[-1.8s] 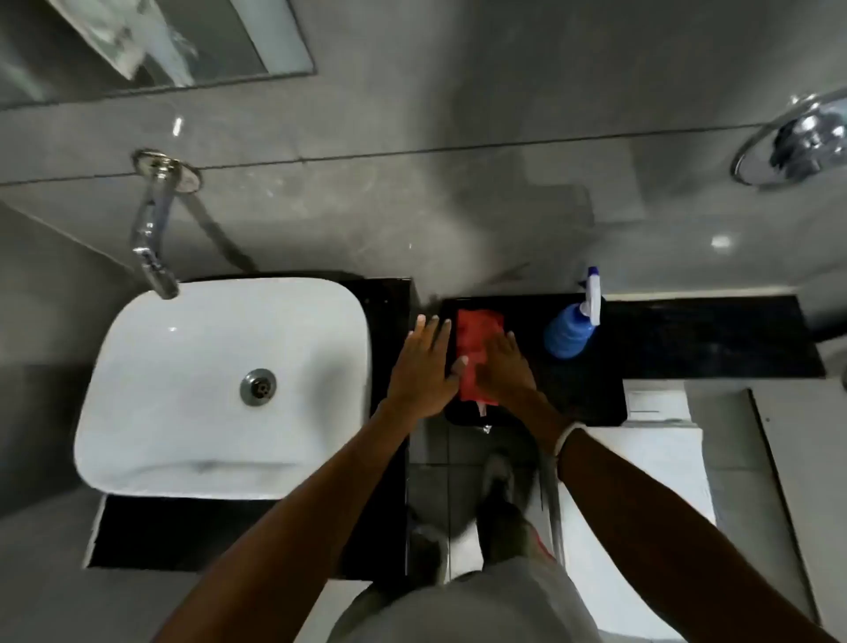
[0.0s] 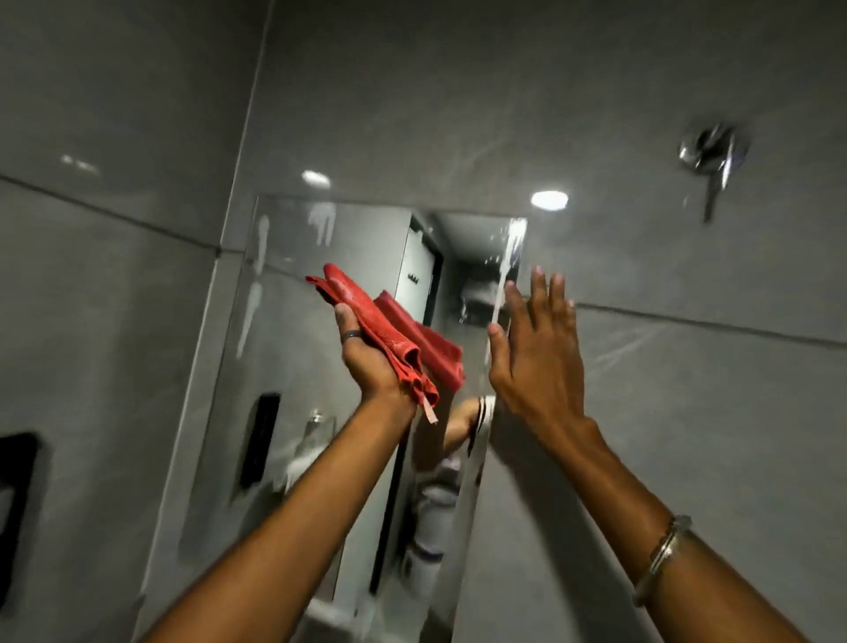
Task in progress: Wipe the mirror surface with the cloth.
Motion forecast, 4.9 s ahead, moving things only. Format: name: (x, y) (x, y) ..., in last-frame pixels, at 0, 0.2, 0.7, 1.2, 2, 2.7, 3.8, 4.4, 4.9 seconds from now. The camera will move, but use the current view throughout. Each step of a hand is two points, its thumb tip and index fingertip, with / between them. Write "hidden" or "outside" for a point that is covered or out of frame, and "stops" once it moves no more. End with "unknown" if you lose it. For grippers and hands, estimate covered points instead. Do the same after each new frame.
red cloth: (379, 337) (442, 247) (511, 247) (492, 326) (485, 315) (444, 550) (492, 253) (387, 247) (279, 236)
left hand: (342, 300)/(371, 288) (440, 212)/(405, 187) (548, 239)/(530, 189) (524, 322)/(506, 274) (521, 314)/(498, 268) (473, 563)/(454, 511) (524, 253)/(511, 203) (414, 246)/(403, 200) (293, 217)/(274, 183)
right hand: (492, 322)/(515, 275) (542, 272)/(573, 226) (547, 280)/(572, 230) (550, 302)/(570, 254) (534, 321)/(558, 275) (505, 494)/(526, 449) (546, 256)/(567, 210) (414, 241)/(425, 191) (340, 247)/(349, 203)

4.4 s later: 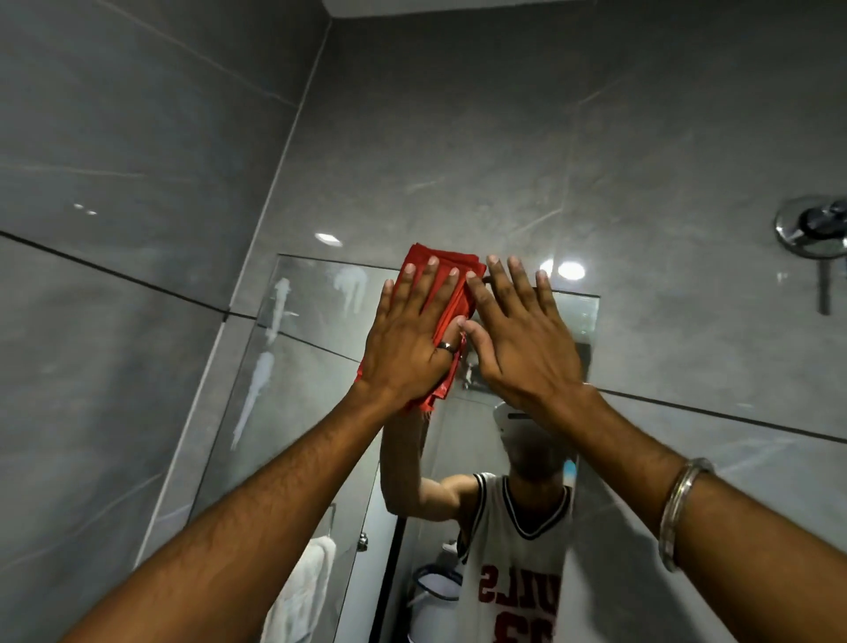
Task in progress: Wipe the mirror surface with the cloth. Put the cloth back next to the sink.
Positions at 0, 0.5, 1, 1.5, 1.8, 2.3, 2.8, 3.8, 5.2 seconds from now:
red cloth: (426, 325) (298, 305) (270, 347) (222, 546) outside outside outside (572, 386) hidden
left hand: (459, 325)/(447, 273) (317, 285)/(299, 247) (294, 331)/(276, 292) (256, 544)/(234, 489) outside/(184, 605) outside outside (602, 384)/(589, 324) unknown
right hand: (466, 322)/(478, 265) (374, 324)/(386, 274) (341, 384)/(357, 328) (260, 602)/(281, 523) outside outside outside (697, 510)/(701, 441) unknown

